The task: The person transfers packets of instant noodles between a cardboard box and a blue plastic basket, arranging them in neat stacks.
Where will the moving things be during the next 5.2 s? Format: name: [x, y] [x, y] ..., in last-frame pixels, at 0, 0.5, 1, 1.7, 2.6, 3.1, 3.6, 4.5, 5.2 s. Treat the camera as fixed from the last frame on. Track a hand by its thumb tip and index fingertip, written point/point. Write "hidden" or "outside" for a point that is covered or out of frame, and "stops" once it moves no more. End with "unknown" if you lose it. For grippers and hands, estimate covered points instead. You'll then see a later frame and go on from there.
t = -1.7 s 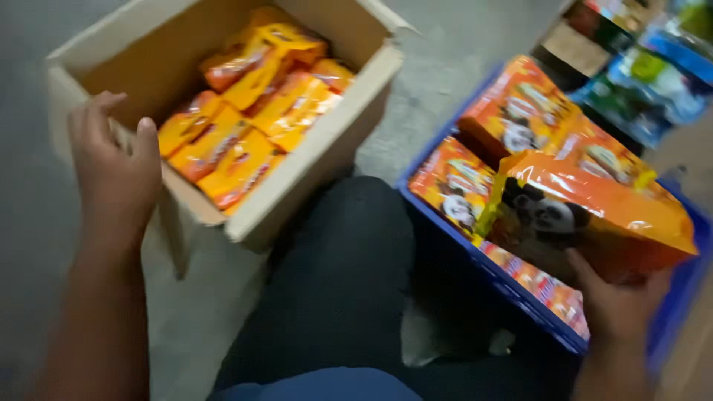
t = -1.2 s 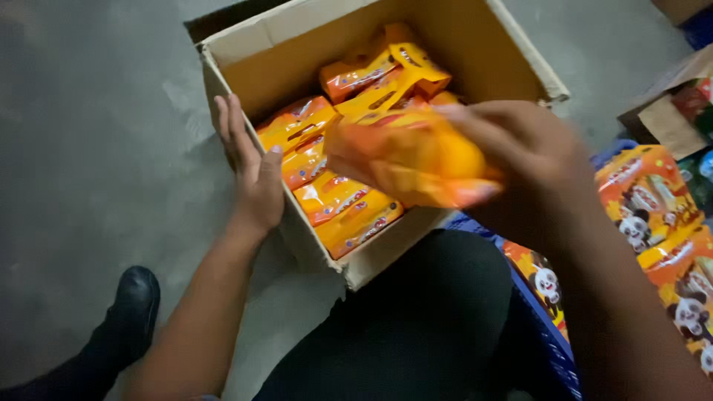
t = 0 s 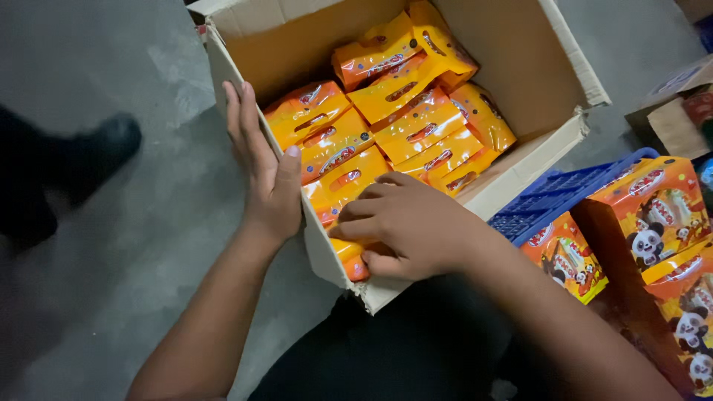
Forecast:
orange panda snack bag: [356, 239] [386, 232] stops
open cardboard box: [396, 139] [373, 113] [357, 109] stops
left hand: [289, 150]/[247, 94] [285, 149]/[242, 95] [452, 342]/[470, 332] outside/[681, 396] [631, 354]/[648, 357] [646, 356]/[666, 365] outside outside outside
right hand: [366, 264]/[336, 247] [427, 277]/[427, 238] [429, 307]/[423, 283] outside [688, 382]/[671, 384] outside outside outside outside

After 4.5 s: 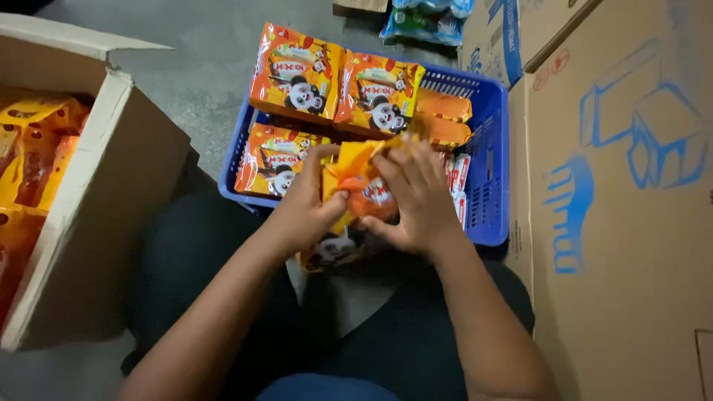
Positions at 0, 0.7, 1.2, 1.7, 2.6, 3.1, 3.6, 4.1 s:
orange panda snack bag: [356, 200] [341, 210] [317, 151] outside outside outside outside outside
open cardboard box: [72, 184] [72, 184] [72, 184] [72, 184] [129, 177] [125, 175] [123, 175] [117, 179]
left hand: [341, 199]/[340, 156] [353, 220]/[336, 140] outside outside outside outside outside outside
right hand: [359, 227]/[375, 166] [343, 259]/[344, 191] [343, 183]/[367, 120] outside outside [2, 314]/outside outside [2, 331]/outside

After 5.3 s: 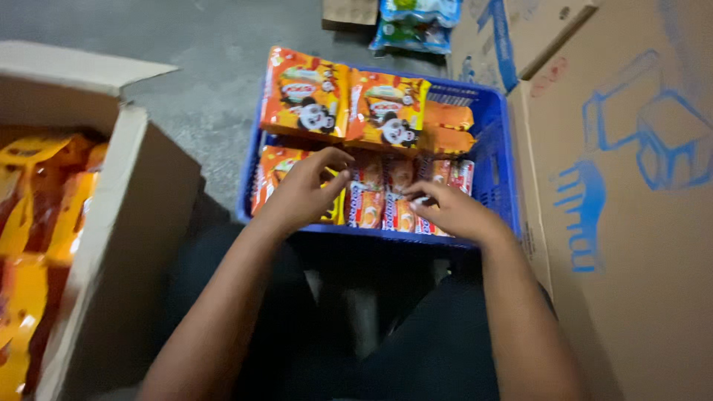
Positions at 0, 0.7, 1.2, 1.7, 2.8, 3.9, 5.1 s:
orange panda snack bag: [387, 111] [384, 116] [393, 138] [366, 157] [399, 174] outside [102, 212]
open cardboard box: [78, 228] [78, 228] [78, 228] [78, 228] [78, 228] [169, 193] [299, 166]
left hand: [345, 180]/[351, 165] [347, 168]/[342, 135] [367, 168]/[351, 139] [354, 160]/[330, 134] [168, 265]/[151, 223] outside [22, 146]/[31, 118]
right hand: [412, 212]/[405, 202] [407, 157]/[422, 146] [409, 159]/[420, 159] [400, 182]/[422, 174] [411, 210]/[436, 161] outside [138, 235]/[68, 192]

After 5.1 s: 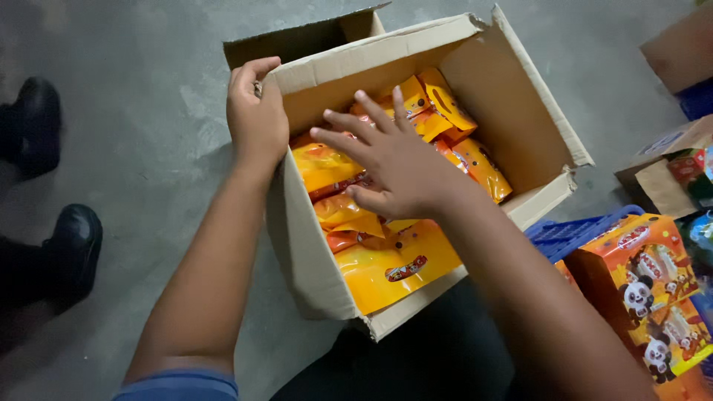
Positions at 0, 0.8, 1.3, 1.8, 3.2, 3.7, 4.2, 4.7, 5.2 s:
orange panda snack bag: [674, 343] [674, 343] [674, 343] [674, 343] [614, 222] [548, 225] [490, 194] [322, 173] [302, 158]
open cardboard box: [418, 173] [146, 178] [182, 166] [182, 166] [182, 166] [182, 166] [182, 166] [314, 174] [394, 191]
left hand: [266, 88]/[279, 67] [11, 249]/outside [423, 240]/[431, 233] [468, 188]/[459, 192] [502, 222]/[491, 222] [496, 235]/[507, 222] [0, 226]/outside [149, 151]/[163, 137] [237, 134]/[250, 128]
right hand: [351, 194]/[313, 139] [431, 260]/[419, 255] [489, 264]/[479, 247] [520, 230]/[513, 222] [561, 228]/[590, 192] [514, 247]/[543, 205] [493, 209]/[525, 180] [386, 189]/[392, 149] [330, 175]/[291, 144]

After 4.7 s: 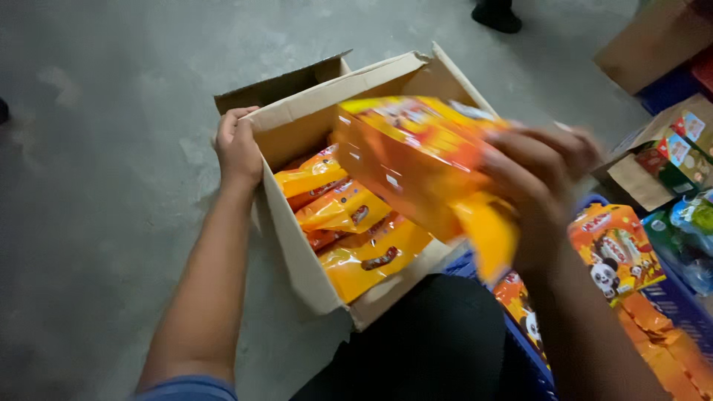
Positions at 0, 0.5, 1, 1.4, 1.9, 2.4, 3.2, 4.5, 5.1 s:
orange panda snack bag: [423, 167] [380, 159] [386, 155] [278, 127] [183, 121] stops
orange panda snack bag: [615, 251] [615, 251] [615, 251] [615, 251] [615, 251] [615, 251] [583, 161] [614, 159] [670, 311]
open cardboard box: [368, 184] [445, 217] [474, 215] [381, 178] [272, 156] [272, 150] stops
left hand: [243, 127]/[257, 117] [323, 127]/[335, 124] [343, 104]/[356, 99] [211, 104]/[226, 96] [117, 132]/[122, 121] unknown
right hand: [468, 201]/[484, 163] [400, 181]/[374, 145] [382, 169]/[372, 133] [268, 190]/[260, 143] [360, 189]/[341, 161] [541, 306]/[529, 293] [553, 298]/[542, 286] [551, 293]/[538, 282] [597, 334]/[642, 279]

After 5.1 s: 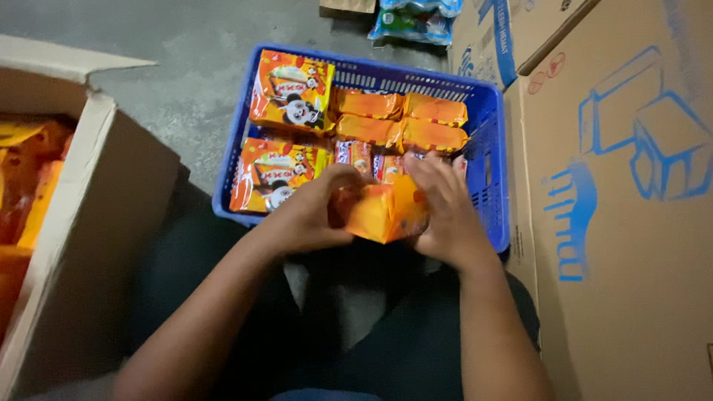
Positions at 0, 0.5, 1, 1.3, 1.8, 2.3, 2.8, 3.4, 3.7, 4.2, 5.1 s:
orange panda snack bag: [384, 209] [382, 208] [290, 130] [2, 147] [57, 203] [16, 181] [43, 180] [23, 184] stops
orange panda snack bag: [276, 176] [276, 176] [276, 176] [276, 176] [276, 176] [276, 176] [276, 176] [276, 176] [276, 176] [285, 176] [317, 177]
left hand: [353, 239]/[361, 181] [229, 275]/[225, 231] outside outside [18, 303]/outside [24, 304]/outside [29, 300]/outside outside [202, 279]/[208, 248] [284, 186]/[249, 170] [318, 198]/[290, 185]
right hand: [411, 235]/[404, 171] [410, 235]/[424, 177] [309, 135]/[299, 112] [30, 199]/outside [71, 187]/[13, 203] outside [29, 243]/[16, 224] [269, 232]/[260, 228] [350, 225]/[340, 221] [381, 229]/[373, 219] [375, 227]/[367, 218]

